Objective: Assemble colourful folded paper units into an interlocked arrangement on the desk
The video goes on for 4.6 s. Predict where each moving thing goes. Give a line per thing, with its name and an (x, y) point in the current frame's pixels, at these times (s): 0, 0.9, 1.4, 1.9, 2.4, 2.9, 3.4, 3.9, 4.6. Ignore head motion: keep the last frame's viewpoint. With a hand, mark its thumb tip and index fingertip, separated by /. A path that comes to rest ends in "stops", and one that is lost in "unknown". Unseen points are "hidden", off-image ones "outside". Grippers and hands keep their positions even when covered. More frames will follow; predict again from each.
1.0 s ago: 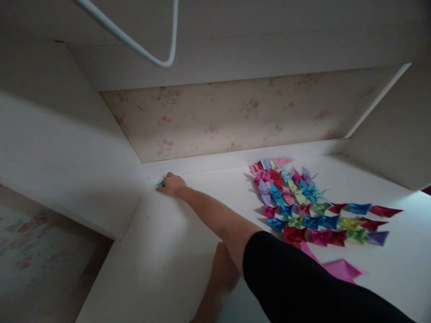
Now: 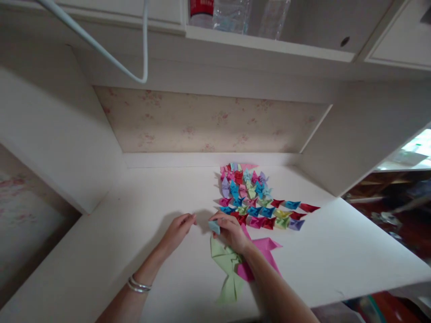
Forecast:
light blue paper boat: (214, 226) (210, 228) (207, 234) (206, 221) stops
left hand: (196, 215)/(197, 224) (210, 232)/(211, 230) (200, 232)/(203, 236) (197, 223)/(198, 214) (199, 222)/(198, 221) (196, 220)/(196, 221) (197, 221)/(197, 220) (198, 222)/(197, 221) (199, 224)/(199, 223)
right hand: (218, 220)/(212, 221) (211, 230)/(210, 224) (216, 225)/(208, 218) stops

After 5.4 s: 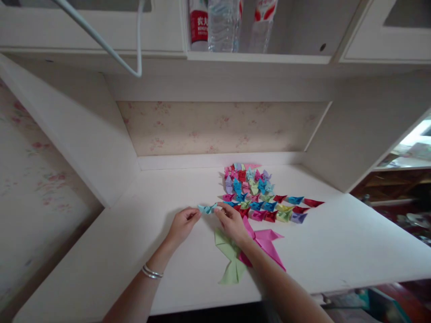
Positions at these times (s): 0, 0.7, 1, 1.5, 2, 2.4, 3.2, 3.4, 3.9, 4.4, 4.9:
light blue paper boat: (207, 209) (263, 207) (321, 212) (319, 215) stops
left hand: (203, 212)/(202, 214) (203, 215)/(203, 216) (205, 217)/(205, 218) (203, 217)/(204, 218) (194, 230)/(196, 228) (191, 252)/(195, 239) stops
right hand: (217, 208)/(215, 205) (276, 204)/(273, 210) (334, 210)/(329, 211) (328, 210)/(325, 211) (301, 244)/(297, 233) (295, 245)/(289, 232) stops

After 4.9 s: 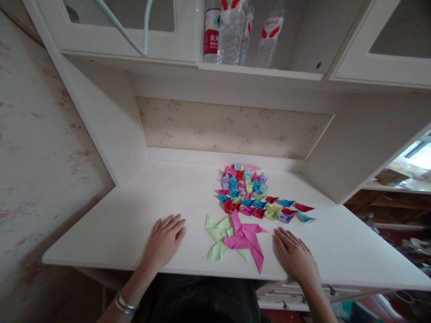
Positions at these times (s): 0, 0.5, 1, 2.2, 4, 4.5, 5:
pink and green paper pinwheels: (235, 238) (235, 238) (235, 238) (221, 243) (162, 170) stops
left hand: (184, 230)/(187, 221) (184, 230)/(187, 221) (183, 230)/(187, 222) (208, 260)/(221, 251) (166, 176)/(163, 177) (165, 173)/(165, 171) (168, 182)/(169, 178)

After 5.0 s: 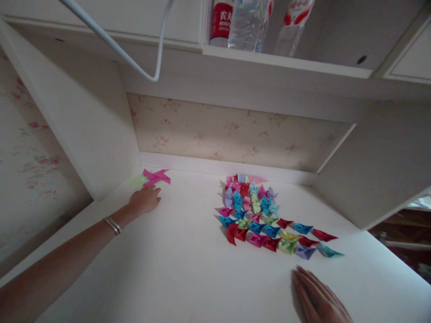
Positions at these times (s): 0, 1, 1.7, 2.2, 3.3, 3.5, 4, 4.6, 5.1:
bunch of red, blue, green and pink paper boats: (232, 223) (244, 227) (232, 223) (228, 223) (226, 222) (226, 223) (215, 224) stops
left hand: (160, 198)/(161, 192) (250, 253)/(254, 223) (239, 240)/(240, 223) (234, 240)/(234, 222) (232, 238)/(234, 227) (232, 237)/(233, 228) (218, 236)/(222, 226) (219, 236)/(221, 218) (219, 231)/(220, 223)

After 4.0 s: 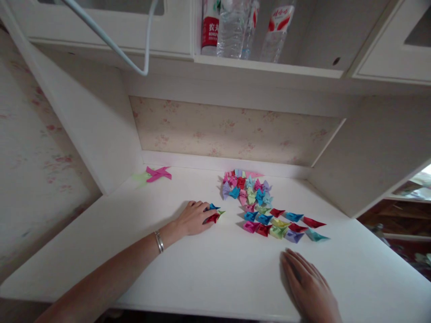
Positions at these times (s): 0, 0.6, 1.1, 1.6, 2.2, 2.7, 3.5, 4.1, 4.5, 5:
bunch of red, blue, green and pink paper boats: (212, 214) (212, 213) (211, 212) (201, 208) (177, 187) (157, 177) (152, 179) stops
bunch of magenta, blue, red and yellow paper boats: (257, 223) (257, 223) (257, 223) (257, 223) (257, 223) (257, 223) (257, 223) (249, 213) (243, 216) (223, 219)
pink paper boat: hidden hidden hidden hidden (249, 207) (249, 207) (249, 207) (242, 207) (236, 207) (228, 207)
left hand: (214, 222)/(218, 214) (215, 223)/(218, 208) (215, 219)/(216, 213) (204, 210)/(205, 207) (179, 190)/(181, 187) (160, 179)/(157, 171) (152, 251)/(154, 248) (150, 250)/(154, 249) (148, 253)/(153, 249) (153, 255)/(155, 254)
right hand: (285, 267)/(283, 254) (283, 266)/(283, 254) (286, 268)/(285, 256) (287, 270)/(285, 258) (287, 269)/(285, 258) (288, 269)/(286, 257) (275, 257)/(285, 238) (240, 219)/(245, 202) (235, 219)/(238, 209) (211, 228)/(213, 218)

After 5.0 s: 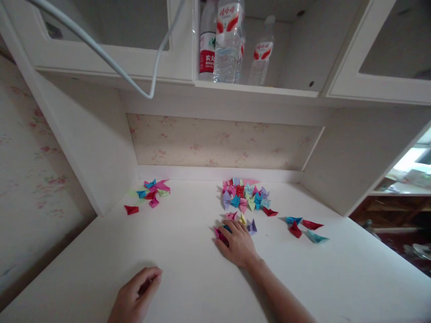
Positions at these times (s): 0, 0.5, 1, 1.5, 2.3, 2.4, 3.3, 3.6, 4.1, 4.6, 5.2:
bunch of magenta, blue, red and yellow paper boats: (227, 230) (236, 230) (237, 227) (220, 220) (160, 188) stops
pink paper boat: (232, 216) (231, 218) (230, 219) (229, 219) (227, 218) (227, 218) (234, 219) (232, 217) (233, 215) (169, 190) (169, 188)
red paper boat: hidden hidden hidden hidden (169, 206) (169, 206) (169, 206) (169, 206) (169, 206) (169, 206) (166, 197)
left hand: (161, 277)/(161, 276) (166, 275)/(168, 276) (163, 274)/(166, 274) (166, 276)/(170, 278) (163, 275)/(168, 277) (165, 276)/(169, 277) (231, 225)/(234, 218) (232, 222)/(232, 220) (229, 222)/(233, 221) (171, 194)/(170, 195) (182, 199)/(177, 199)
right hand: (218, 240)/(218, 230) (232, 233)/(233, 223) (234, 233)/(233, 223) (215, 221)/(216, 219) (179, 211)/(181, 206) (193, 219)/(192, 219) (241, 247)/(238, 251) stops

